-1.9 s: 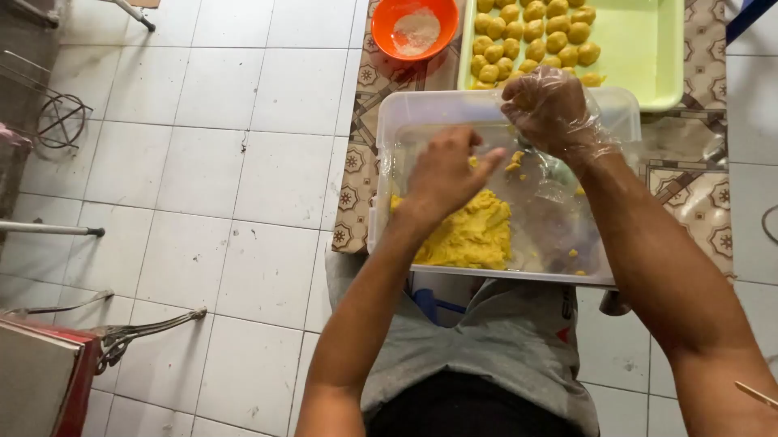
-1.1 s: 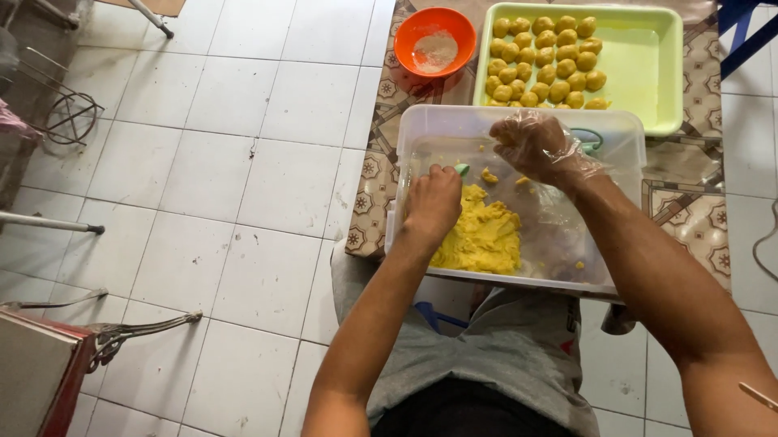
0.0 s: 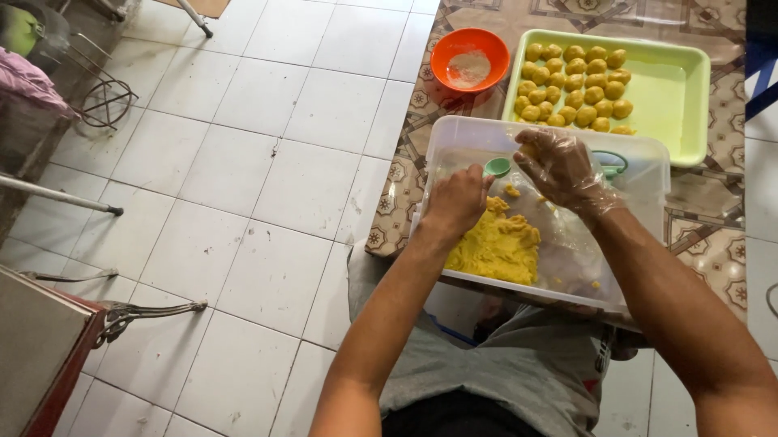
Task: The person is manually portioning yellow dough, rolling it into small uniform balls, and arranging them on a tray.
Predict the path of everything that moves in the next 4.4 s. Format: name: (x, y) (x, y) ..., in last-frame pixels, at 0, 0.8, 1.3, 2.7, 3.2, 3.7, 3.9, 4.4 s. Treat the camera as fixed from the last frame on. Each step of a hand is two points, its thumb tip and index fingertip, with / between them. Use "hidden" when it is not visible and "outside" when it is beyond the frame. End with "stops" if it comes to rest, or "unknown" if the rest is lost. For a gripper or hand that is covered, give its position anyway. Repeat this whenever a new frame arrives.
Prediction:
yellow dough ball: (529, 151) (508, 167) (514, 160) hidden hidden hidden (515, 163) hidden
right hand: (516, 155)/(516, 137) (501, 170)/(492, 149) (501, 171)/(506, 149) (500, 173)/(510, 172) (505, 161)/(510, 157) (509, 169)/(508, 164) (505, 168)/(504, 149) (500, 176)/(508, 169)

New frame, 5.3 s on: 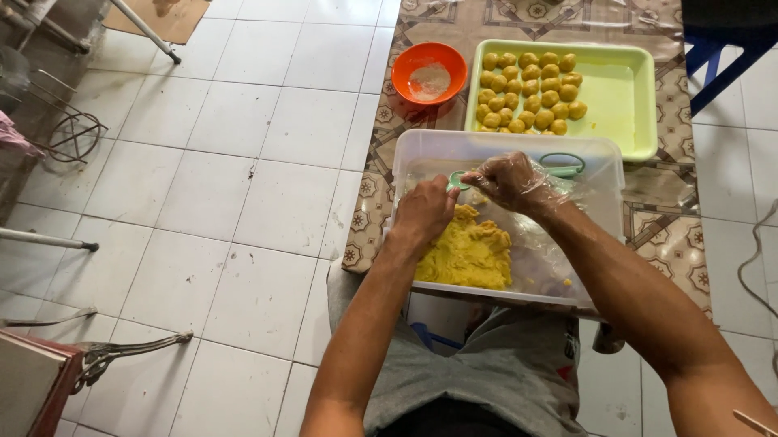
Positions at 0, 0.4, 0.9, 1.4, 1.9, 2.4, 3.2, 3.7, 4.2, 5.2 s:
mint green measuring spoon: (456, 182) (457, 182) (458, 182) (458, 183) (454, 183) (455, 178) (454, 181) (453, 183) (452, 181) (442, 206)
yellow dough ball: hidden hidden (487, 152) hidden hidden hidden hidden (532, 137) (609, 70) (609, 70)
left hand: (456, 190)/(445, 194) (456, 190)/(447, 193) (457, 189)/(445, 195) (455, 191)/(445, 196) (456, 190)/(445, 196) (456, 186)/(443, 193) (455, 188)/(444, 194) (452, 191)/(443, 192) (454, 187)/(444, 193) (532, 235)/(533, 233)
right hand: (464, 176)/(489, 188) (469, 171)/(495, 189) (472, 165)/(483, 138) (472, 161)/(470, 156) (464, 178)/(496, 191) (465, 183)/(498, 196) (463, 174)/(468, 167) (553, 93)/(525, 120) (693, 80)/(642, 78) (638, 114)/(574, 56)

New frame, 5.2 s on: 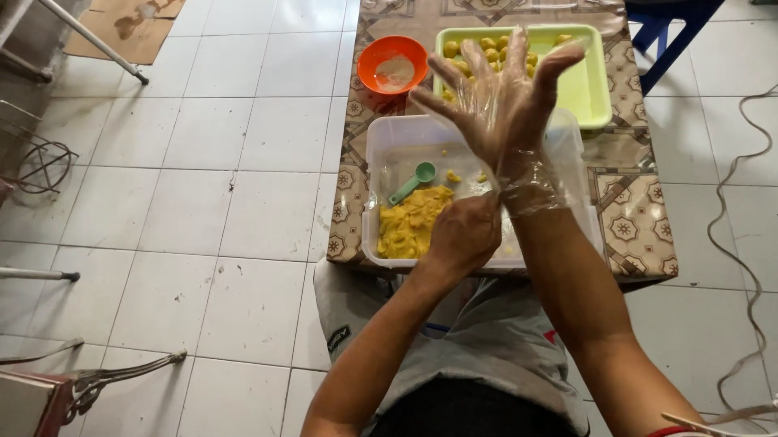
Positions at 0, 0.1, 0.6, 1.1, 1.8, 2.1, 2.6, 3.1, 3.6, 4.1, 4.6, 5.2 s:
mint green measuring spoon: (416, 181) (416, 181) (423, 174) (416, 159) (427, 179) (425, 178) (425, 173) (428, 180) (428, 179) (429, 174) (422, 157) (425, 170)
left hand: (501, 199)/(503, 199) (497, 210)/(495, 218) (418, 186)/(406, 175) (417, 187)/(408, 175) (425, 196)/(417, 189) (424, 196)/(416, 188) (425, 184)/(419, 184) (438, 189)/(419, 189) (443, 187)/(420, 193) (445, 188)/(419, 187) (426, 176)/(416, 177) (428, 183)/(417, 185)
right hand: (575, 66)/(520, 28) (568, 35)/(490, 21) (446, 174)/(459, 167) (443, 196)/(438, 190) (454, 198)/(451, 187) (462, 196)/(470, 184) (446, 197)/(441, 191) (483, 200)/(481, 186) (454, 205)/(450, 194) (454, 183)/(460, 176) (448, 194)/(443, 184) (474, 174)/(475, 172)

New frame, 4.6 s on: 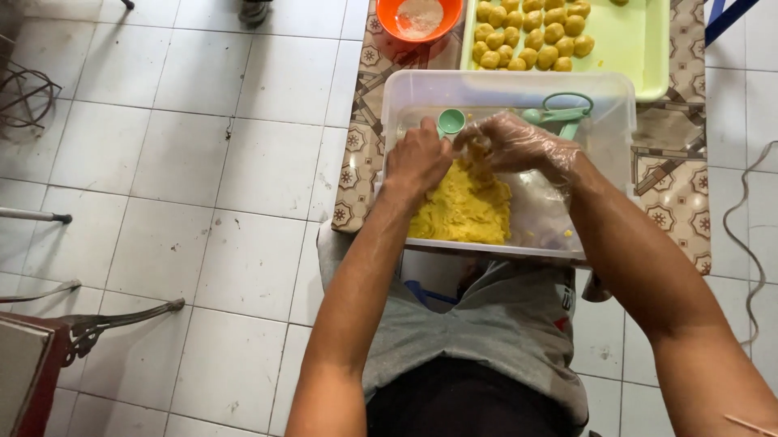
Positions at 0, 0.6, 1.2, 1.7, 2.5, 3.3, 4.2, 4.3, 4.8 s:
mint green measuring spoon: (449, 124) (449, 140) (449, 141) (444, 135) (442, 129) (449, 128) hidden hidden hidden
small piece of yellow dough: (477, 151) (467, 143) (458, 136) (450, 128) (448, 115) (459, 107) hidden hidden hidden
left hand: (448, 145)/(435, 144) (449, 153)/(436, 154) (454, 150)/(441, 151) (450, 142)/(435, 145) (452, 139)/(442, 137) (461, 128)/(455, 142) (440, 126)/(441, 140) (439, 130)/(443, 141) (440, 132)/(444, 139)
right hand: (471, 167)/(465, 155) (501, 146)/(502, 144) (463, 130)/(459, 116) (467, 130)/(453, 116) (455, 137)/(442, 129) (455, 108)/(453, 112) (448, 118)/(428, 108) (448, 116)/(427, 110) (440, 127)/(426, 116)

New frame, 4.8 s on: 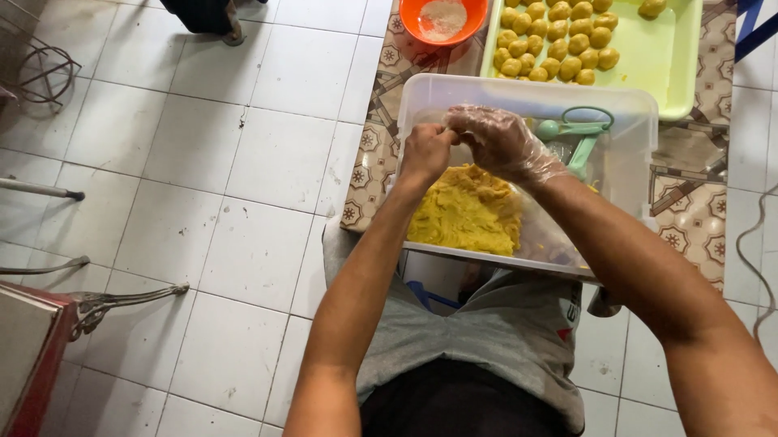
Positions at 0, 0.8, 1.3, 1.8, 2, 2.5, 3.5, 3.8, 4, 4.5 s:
small piece of yellow dough: hidden (475, 128) (488, 142) (482, 135) (479, 134) (472, 130) (470, 126) (469, 124) (460, 119) (466, 127)
left hand: (457, 138)/(460, 145) (469, 133)/(463, 150) (479, 149)/(469, 161) (475, 135)/(464, 157) (476, 136)/(464, 164) (459, 137)/(455, 162) (471, 143)/(464, 161) (460, 137)/(454, 161) (460, 132)/(458, 159) (461, 143)/(460, 159)
right hand: (457, 133)/(444, 121) (513, 166)/(509, 160) (494, 151)/(499, 129) (492, 150)/(483, 115) (477, 145)/(470, 128) (466, 142)/(469, 118) (470, 140)/(466, 134) (478, 136)/(479, 112) (469, 150)/(459, 123) (474, 149)/(469, 107)

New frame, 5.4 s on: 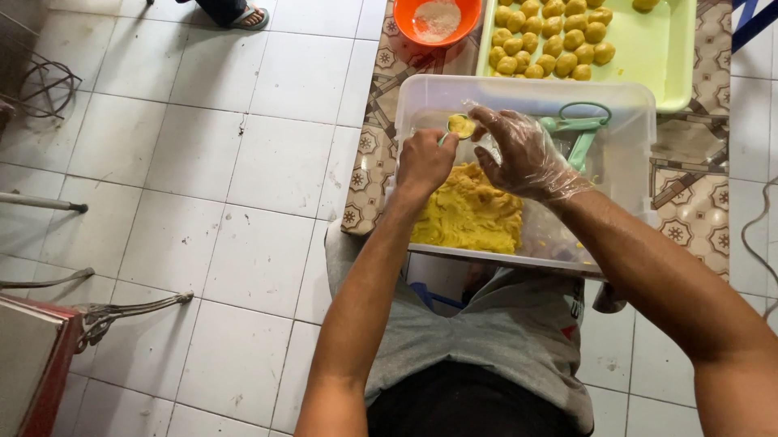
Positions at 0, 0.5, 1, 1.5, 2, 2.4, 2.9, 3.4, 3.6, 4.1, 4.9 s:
mint green measuring spoon: (451, 132) (463, 143) (465, 137) (459, 135) (452, 134) (453, 136) (450, 140) (459, 142) (458, 139) (455, 136) (444, 136)
small piece of yellow dough: (462, 125) (477, 136) (472, 132) (465, 130) (458, 128) (460, 133) (459, 135) (467, 137) (466, 134) (464, 133) (449, 125)
right hand: (479, 146)/(468, 110) (468, 148)/(464, 102) (467, 145)/(460, 118) (464, 148)/(456, 112) (502, 121)/(513, 77) (482, 156)/(463, 112) (476, 156)/(455, 114) (471, 150)/(458, 116) (473, 149)/(468, 104) (480, 147)/(466, 113) (464, 171)/(448, 127)

